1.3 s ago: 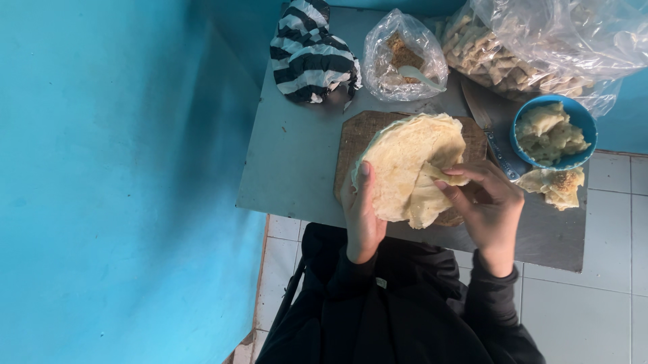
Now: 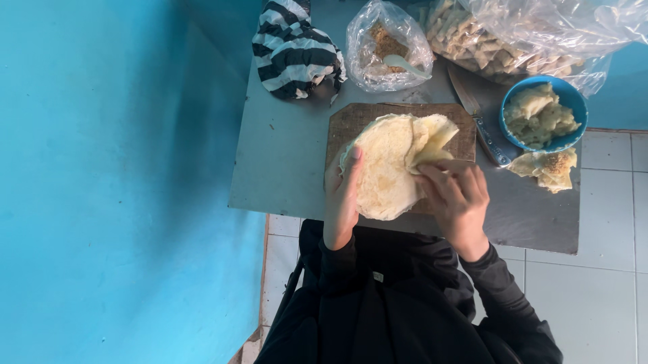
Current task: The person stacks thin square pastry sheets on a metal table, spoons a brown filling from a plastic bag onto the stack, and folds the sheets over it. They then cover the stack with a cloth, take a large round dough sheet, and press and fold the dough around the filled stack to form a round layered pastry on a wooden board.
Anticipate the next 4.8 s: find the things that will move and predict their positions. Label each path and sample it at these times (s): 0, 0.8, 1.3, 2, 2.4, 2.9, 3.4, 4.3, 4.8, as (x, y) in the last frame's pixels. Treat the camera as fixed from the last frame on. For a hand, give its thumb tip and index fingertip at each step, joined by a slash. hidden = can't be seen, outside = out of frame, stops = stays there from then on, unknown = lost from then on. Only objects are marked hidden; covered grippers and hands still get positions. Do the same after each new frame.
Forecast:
stack of round dough sheets: (385, 167) (389, 172) (385, 164) (394, 143) (404, 143) (395, 144) (381, 137) stops
single thin crumpled dough sheet: (429, 144) (433, 160) (455, 162) (536, 167) (522, 168) (513, 169) (517, 168) (536, 161) (534, 160)
left hand: (353, 150)/(368, 138) (357, 149)/(371, 140) (346, 144)/(362, 136) (342, 143)/(365, 128) (347, 149)/(376, 131) (332, 157)/(366, 137) (327, 150)/(352, 129) (329, 151)/(357, 131) (329, 154)/(359, 132)
right hand: (418, 180)/(430, 167) (436, 177)/(423, 163) (467, 167)/(465, 159) (553, 168)/(563, 172) (549, 170)/(548, 166) (426, 208)/(432, 204) (519, 176)/(543, 177) (575, 172)/(569, 171) (547, 172)/(559, 168)

